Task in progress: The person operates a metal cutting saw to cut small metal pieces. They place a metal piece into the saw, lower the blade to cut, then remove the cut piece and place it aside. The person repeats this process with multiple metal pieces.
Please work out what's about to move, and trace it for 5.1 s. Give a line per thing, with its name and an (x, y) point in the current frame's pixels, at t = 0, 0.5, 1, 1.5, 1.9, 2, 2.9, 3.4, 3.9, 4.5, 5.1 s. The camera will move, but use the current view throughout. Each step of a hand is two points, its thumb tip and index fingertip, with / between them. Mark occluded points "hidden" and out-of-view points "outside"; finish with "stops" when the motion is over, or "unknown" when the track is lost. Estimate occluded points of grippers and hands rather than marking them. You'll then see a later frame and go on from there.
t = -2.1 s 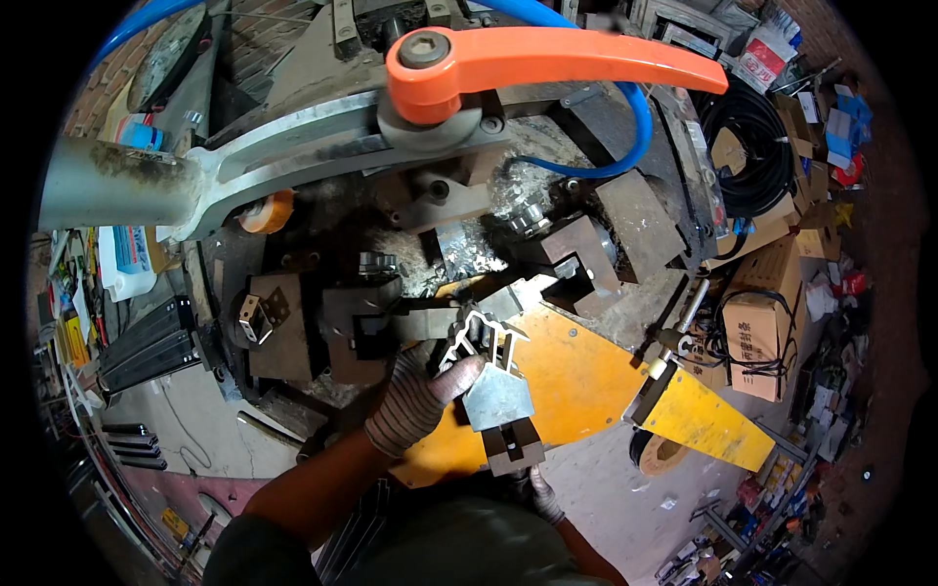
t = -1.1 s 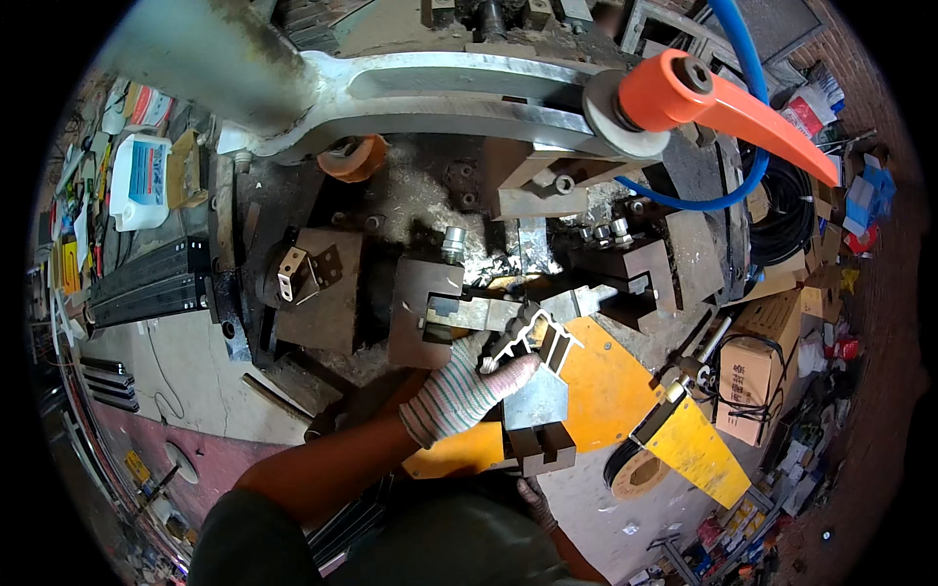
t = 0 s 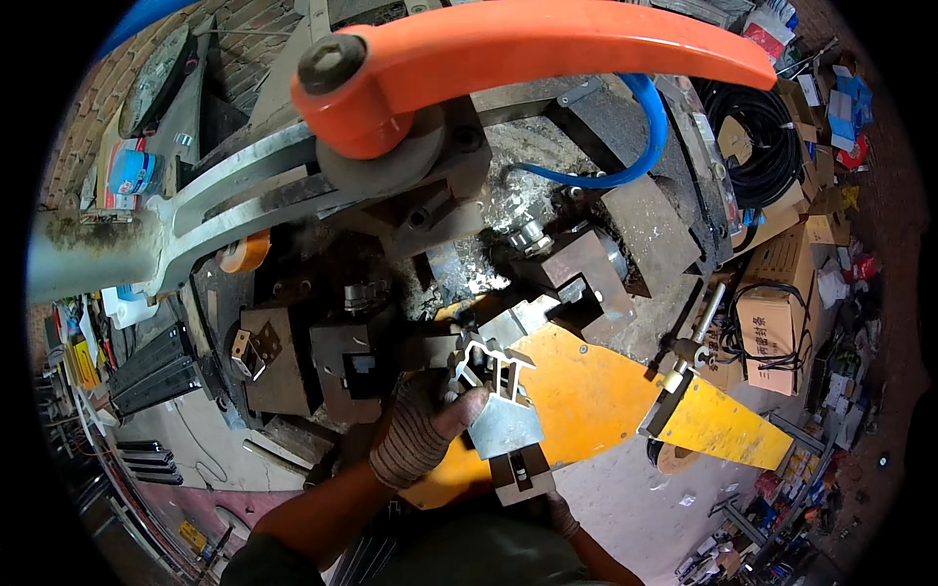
short aluminum profile piece: (491, 372) (492, 372) (490, 370) (488, 348) (470, 333) (472, 330) (478, 437) stops
left hand: (479, 395)/(479, 389) (477, 391)/(479, 379) (479, 391)/(483, 383) (475, 373)/(488, 351) (463, 362)/(469, 338) (449, 377)/(451, 347) (461, 561)/(464, 558) outside outside outside outside
right hand: (543, 482)/(520, 468) (550, 475)/(516, 467) (543, 485)/(524, 471) (571, 462)/(542, 453) (573, 423)/(563, 414) (574, 413)/(564, 405) (537, 467)/(548, 449) (452, 578)/(450, 567) outside outside outside/(272, 585)

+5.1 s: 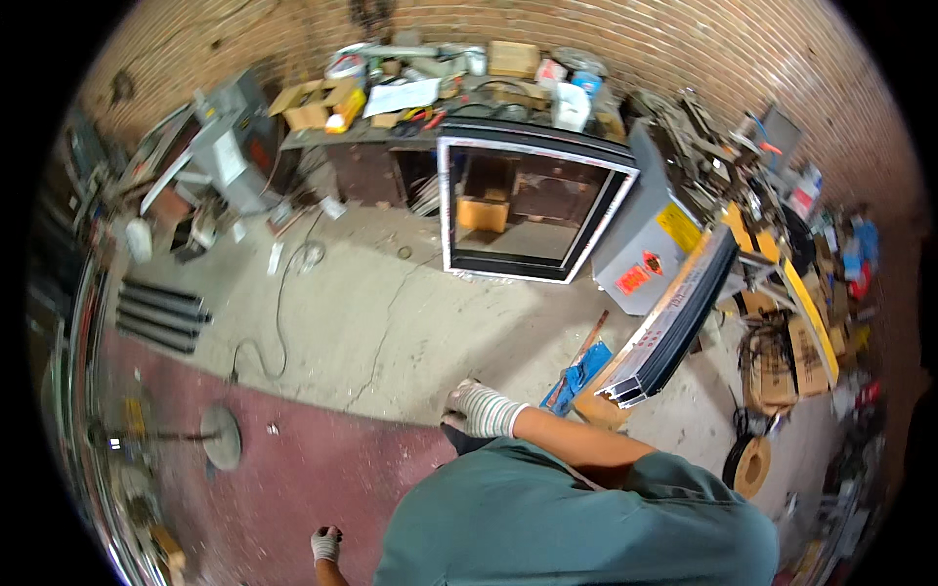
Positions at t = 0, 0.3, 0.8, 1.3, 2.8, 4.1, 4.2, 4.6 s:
chrome handwheel: (692, 98) (692, 98) (692, 98) (692, 98) (692, 98) (685, 96) (679, 100) (671, 98)
left hand: (333, 527)/(336, 528) (342, 404)/(342, 408) (406, 283)/(398, 284) (525, 192)/(523, 191) (647, 124)/(649, 121) (687, 93)/(679, 89) (683, 98)/(675, 89) (671, 91)/(660, 89)
right hand: (448, 419)/(451, 413) (465, 330)/(471, 332) (583, 281)/(585, 285) (624, 257)/(627, 258) (745, 221)/(759, 217) (750, 219)/(759, 212) stops

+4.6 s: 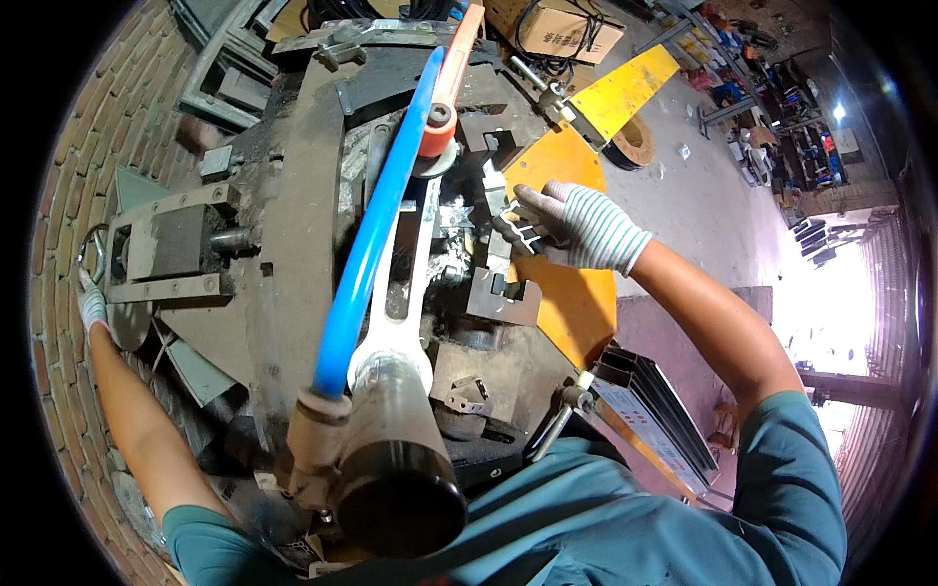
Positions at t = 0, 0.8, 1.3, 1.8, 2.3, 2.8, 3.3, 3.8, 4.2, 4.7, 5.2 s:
chrome handwheel: (95, 258) (90, 263) (88, 267) (79, 277) (85, 268) (97, 252) (93, 257) (93, 258) (90, 261) (106, 247) (82, 272)
left hand: (82, 263)/(83, 277) (73, 291)/(92, 297) (80, 245)/(94, 263) (75, 239)/(69, 264) (78, 279)/(86, 300) (107, 226)/(93, 240) (79, 282)/(97, 285) (90, 237)/(83, 250) (76, 288)/(89, 302) (112, 211)/(96, 225) (72, 291)/(78, 294)

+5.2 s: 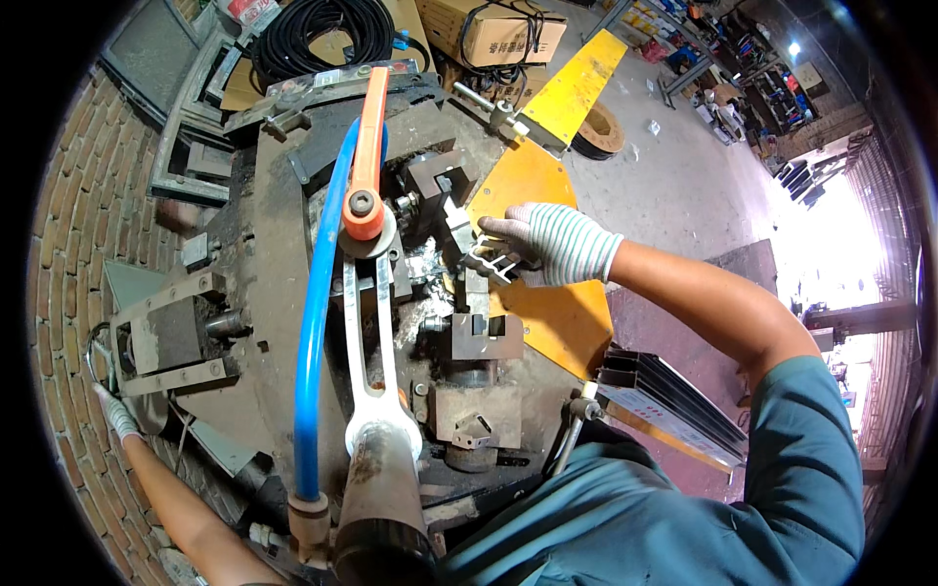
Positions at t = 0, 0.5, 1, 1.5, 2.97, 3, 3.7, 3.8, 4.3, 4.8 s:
chrome handwheel: (101, 359) (117, 338) (102, 358) (101, 357) (100, 357) (101, 356) (111, 346) (113, 346) (112, 344) (99, 369)
left hand: (94, 377)/(101, 378) (119, 302)/(108, 319) (92, 383)/(102, 382) (94, 312)/(92, 341) (85, 335)/(85, 345) (84, 340)/(85, 352) (93, 312)/(100, 336) (97, 307)/(98, 328) (102, 369)/(113, 376) (87, 337)/(82, 357)

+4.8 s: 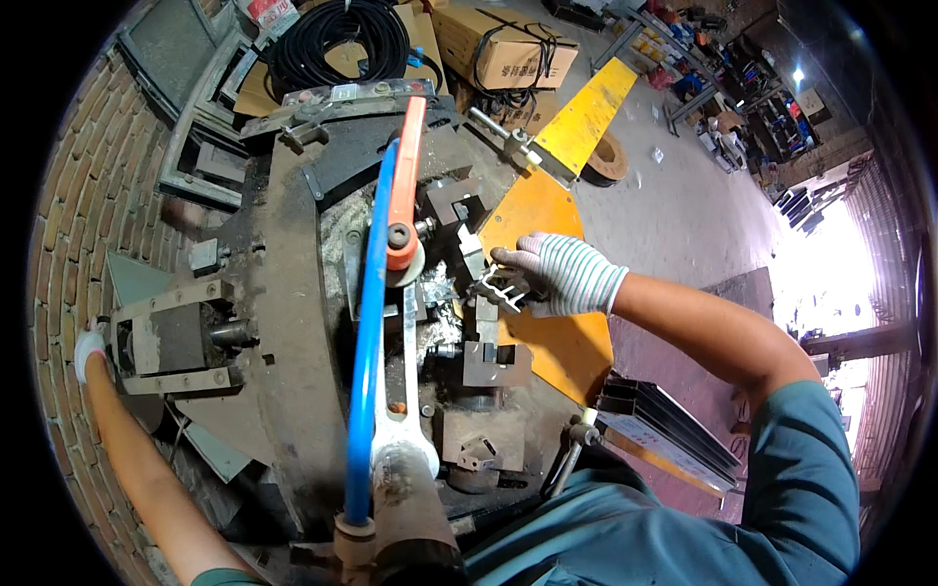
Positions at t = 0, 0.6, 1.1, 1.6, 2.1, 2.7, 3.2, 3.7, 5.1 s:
chrome handwheel: (100, 349) (114, 334) (116, 334) (126, 331) (130, 326) (123, 329) (128, 319) (108, 333) (112, 335)
left hand: (91, 315)/(84, 334) (102, 301)/(97, 310) (100, 339)/(101, 347) (113, 303)/(106, 305) (115, 344)/(117, 350) (105, 350)/(121, 355) (119, 279)/(105, 281) (97, 358)/(112, 362) (99, 361)/(87, 354)
right hand: (532, 303)/(500, 256) (542, 307)/(512, 259) (543, 309)/(511, 261) (547, 311)/(515, 260) (547, 310)/(518, 260) (551, 306)/(520, 256) (562, 305)/(544, 269) (541, 303)/(509, 253) (531, 300)/(499, 257)

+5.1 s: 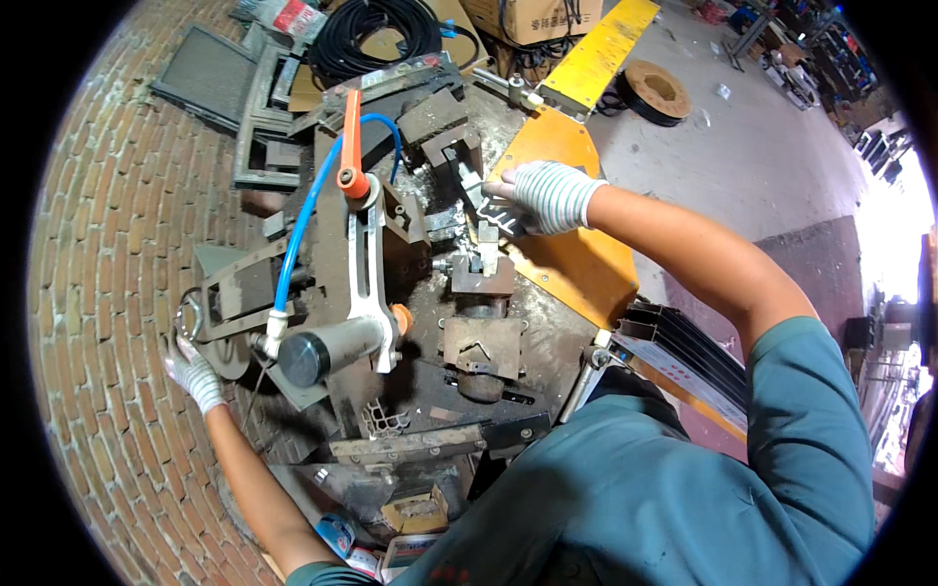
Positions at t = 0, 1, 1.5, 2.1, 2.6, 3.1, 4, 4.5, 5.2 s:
short aluminum profile piece: (498, 214) (562, 224) stops
left hand: (180, 337)/(169, 336) (649, 433)/(666, 426) (772, 448)/(771, 450) (819, 439)/(821, 442) (807, 435)/(811, 423) (853, 370)/(855, 361) (769, 354)/(757, 359) (735, 353)/(725, 359) (715, 314)/(704, 327)
right hand: (529, 222)/(492, 188) (772, 419)/(777, 408) (720, 471)/(714, 466) (699, 494)/(696, 491) (760, 507)/(758, 503) (774, 477)/(771, 474) (835, 311)/(834, 313) (800, 269)/(798, 266) (736, 190)/(735, 188)

